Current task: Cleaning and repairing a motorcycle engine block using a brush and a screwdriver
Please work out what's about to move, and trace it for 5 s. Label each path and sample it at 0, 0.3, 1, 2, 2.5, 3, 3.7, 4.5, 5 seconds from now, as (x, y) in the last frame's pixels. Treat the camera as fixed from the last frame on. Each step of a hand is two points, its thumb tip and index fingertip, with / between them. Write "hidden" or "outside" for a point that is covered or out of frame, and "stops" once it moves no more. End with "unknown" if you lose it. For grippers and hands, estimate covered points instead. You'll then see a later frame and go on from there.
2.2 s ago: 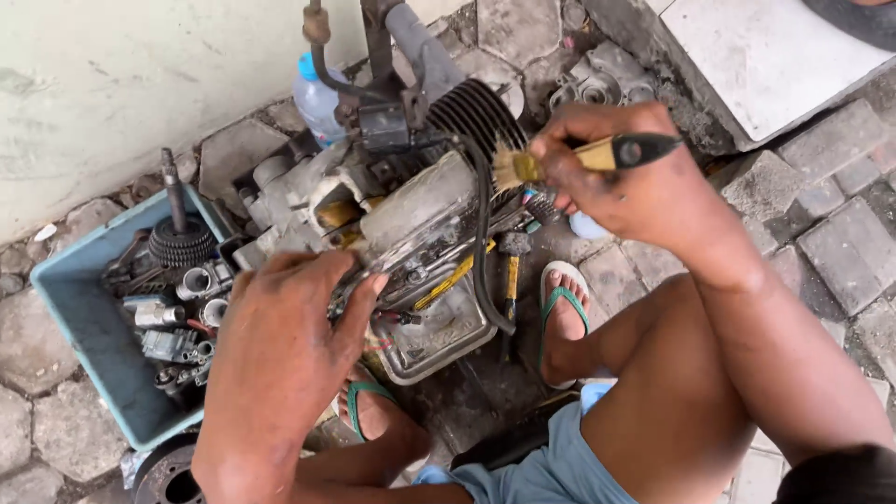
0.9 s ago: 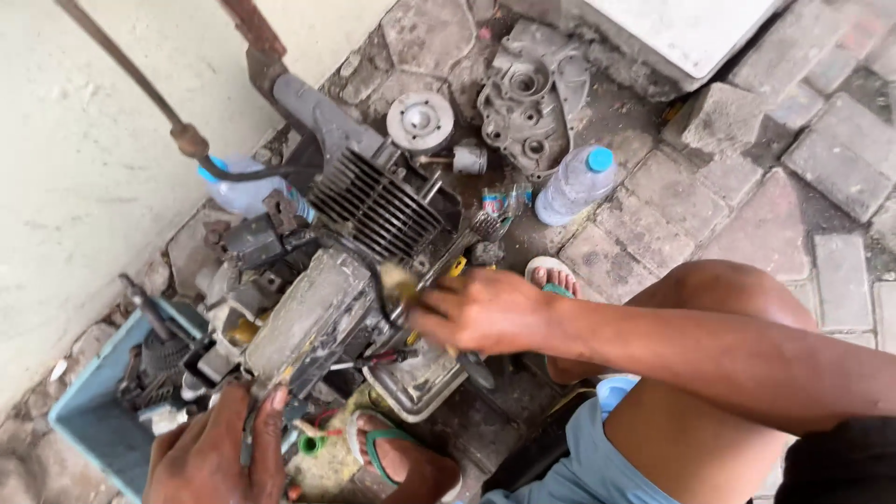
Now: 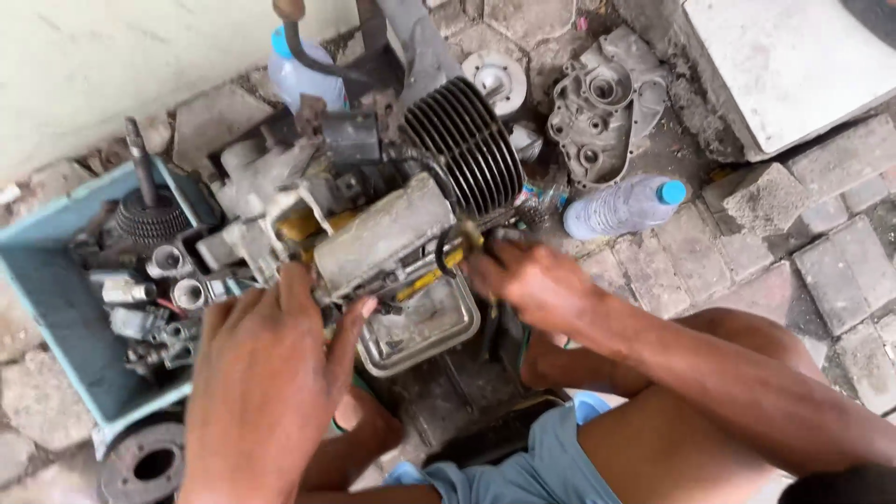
yellow wooden-handled paintbrush: (493, 274) (499, 298) (529, 154) (574, 129) (578, 92) (563, 95) (561, 123) (520, 89) (557, 100)
left hand: (374, 310)/(312, 313) (374, 312)/(321, 296) (363, 288)/(295, 271) (396, 278)/(337, 182) (408, 274)/(351, 147) (411, 280)/(359, 153) (398, 287)/(353, 157) (391, 278)/(356, 156) (416, 261)/(361, 160)
right hand: (516, 282)/(473, 255) (515, 272)/(471, 256) (485, 151)/(496, 177) (553, 113)/(550, 136) (559, 69)/(567, 83) (542, 86)/(541, 104) (561, 98)/(541, 108) (520, 73)/(524, 70) (542, 87)/(536, 100)

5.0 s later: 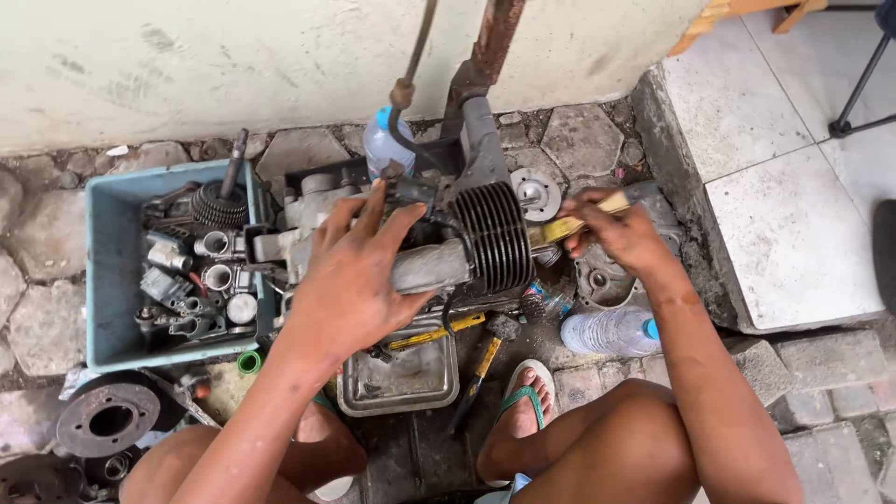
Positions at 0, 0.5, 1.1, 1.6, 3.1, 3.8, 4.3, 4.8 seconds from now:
yellow wooden-handled paintbrush: (581, 218) (539, 284) (473, 374) (433, 358) (428, 338) (423, 347) (393, 382) (343, 388)
left hand: (432, 299)/(421, 210) (428, 294)/(420, 214) (386, 306)/(383, 253) (359, 311)/(342, 215) (354, 304)/(340, 213) (359, 302)/(341, 212) (349, 316)/(339, 218) (319, 294)/(332, 220)
right hand: (572, 205)/(565, 214) (504, 278)/(505, 292) (444, 360)/(439, 345) (409, 344)/(420, 333) (423, 330)/(414, 323) (410, 333)/(404, 326) (386, 354)/(386, 335) (337, 358)/(334, 340)

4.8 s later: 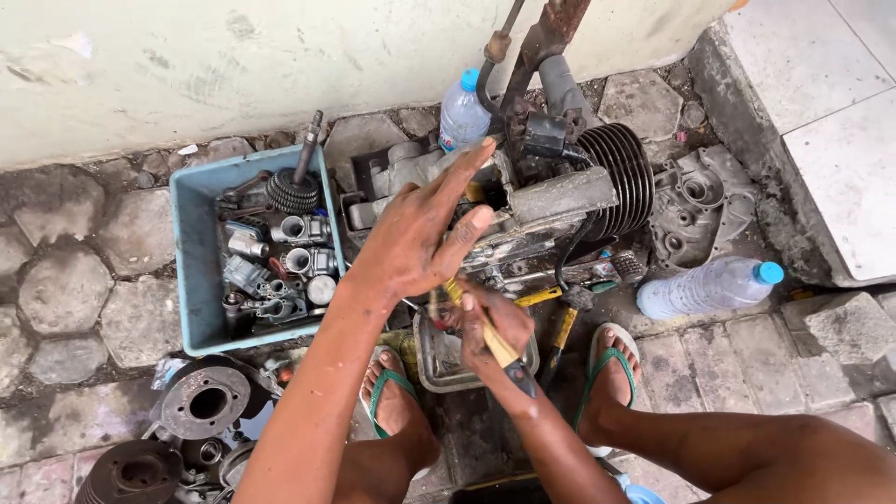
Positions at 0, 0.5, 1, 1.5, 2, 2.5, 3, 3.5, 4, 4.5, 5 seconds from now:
yellow wooden-handled paintbrush: (483, 328) (512, 313) (570, 287) (537, 307) (490, 321) (498, 307) (560, 304) (561, 303) (530, 305) (492, 312) (532, 315)
right hand: (476, 297)/(466, 282) (573, 269)/(556, 250) (572, 267)/(564, 251) (532, 293)/(518, 280) (492, 299)/(476, 298) (503, 290)/(488, 287) (557, 280)/(546, 265) (559, 285)/(547, 270) (521, 285)/(512, 273) (490, 296)/(475, 291) (527, 297)/(517, 288)

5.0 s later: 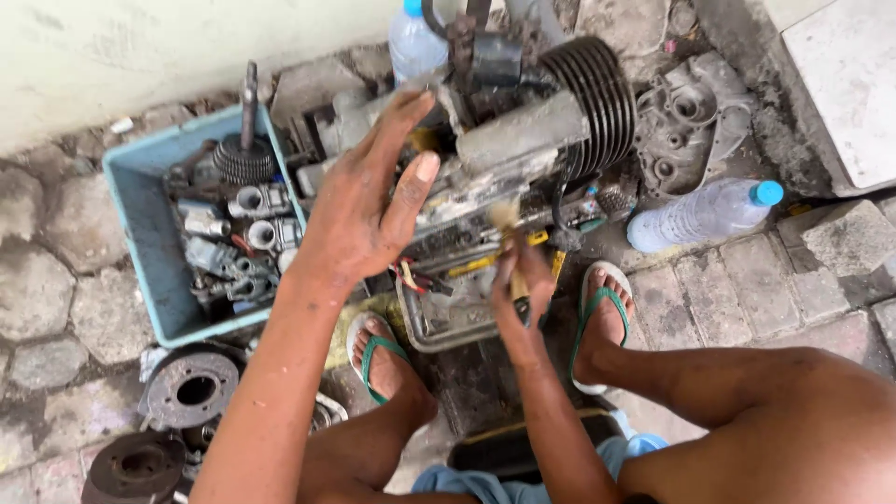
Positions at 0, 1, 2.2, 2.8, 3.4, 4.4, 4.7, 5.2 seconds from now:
yellow wooden-handled paintbrush: (514, 269) (582, 239) (601, 220) (624, 212) (651, 203) (651, 196) (629, 246) (573, 248)
right hand: (506, 251)/(496, 241) (580, 223)/(585, 190) (605, 201)/(604, 171) (634, 195)/(612, 171) (658, 183)/(638, 169) (662, 176)/(644, 172) (624, 220)/(607, 213) (545, 211)/(527, 198)

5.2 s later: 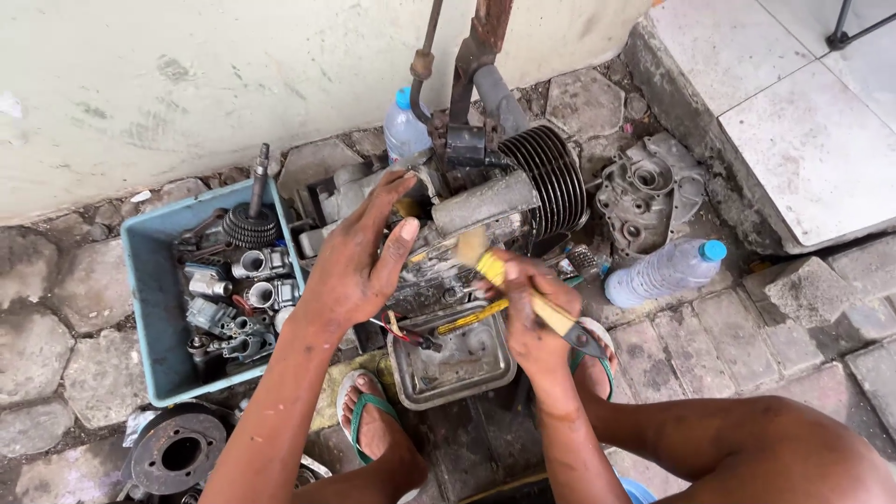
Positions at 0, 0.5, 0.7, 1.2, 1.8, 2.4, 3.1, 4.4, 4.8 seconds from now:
yellow wooden-handled paintbrush: (532, 295) (540, 281) (490, 303) (493, 303) (440, 335) (455, 344) (439, 313) stops
long screwdriver with black and red handle: (389, 328) (389, 328) (389, 328) (389, 328) (389, 328) (389, 328) (381, 325) (369, 351) (420, 416)
left hand: (409, 220)/(416, 173) (407, 213)/(417, 171) (408, 215)/(417, 170) (409, 215)/(417, 172) (409, 214)/(418, 172) (393, 226)/(406, 186) (346, 313)/(335, 317) (336, 321)/(323, 332) (402, 349)/(395, 358)
right hand: (506, 265)/(492, 254) (520, 256)/(498, 244) (472, 282)/(455, 265) (464, 270)/(448, 260) (418, 294)/(411, 298) (436, 336)/(430, 347) (420, 339)/(428, 323) (401, 380)/(405, 400) (459, 482)/(466, 501)

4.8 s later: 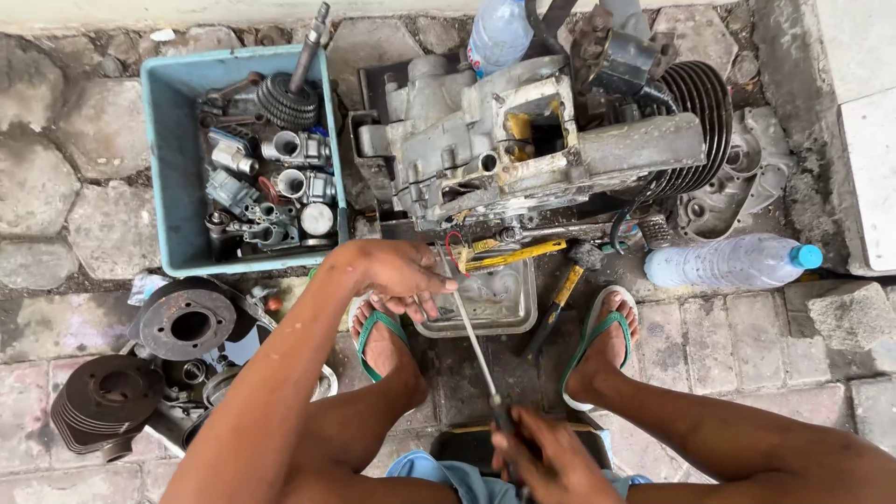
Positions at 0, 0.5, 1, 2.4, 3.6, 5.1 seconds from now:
long screwdriver with black and red handle: (483, 367) (468, 357) (459, 352) (468, 384) (475, 381) (472, 390)
left hand: (457, 287)/(441, 291) (454, 249)/(457, 272) (457, 247)/(456, 274) (457, 243)/(453, 267) (461, 236)/(456, 259) (466, 228)/(454, 260)
right hand: (494, 432)/(494, 448) (474, 416)/(455, 412) (471, 414)/(451, 410) (474, 407)/(465, 373) (503, 399)/(458, 372) (482, 428)/(446, 372)

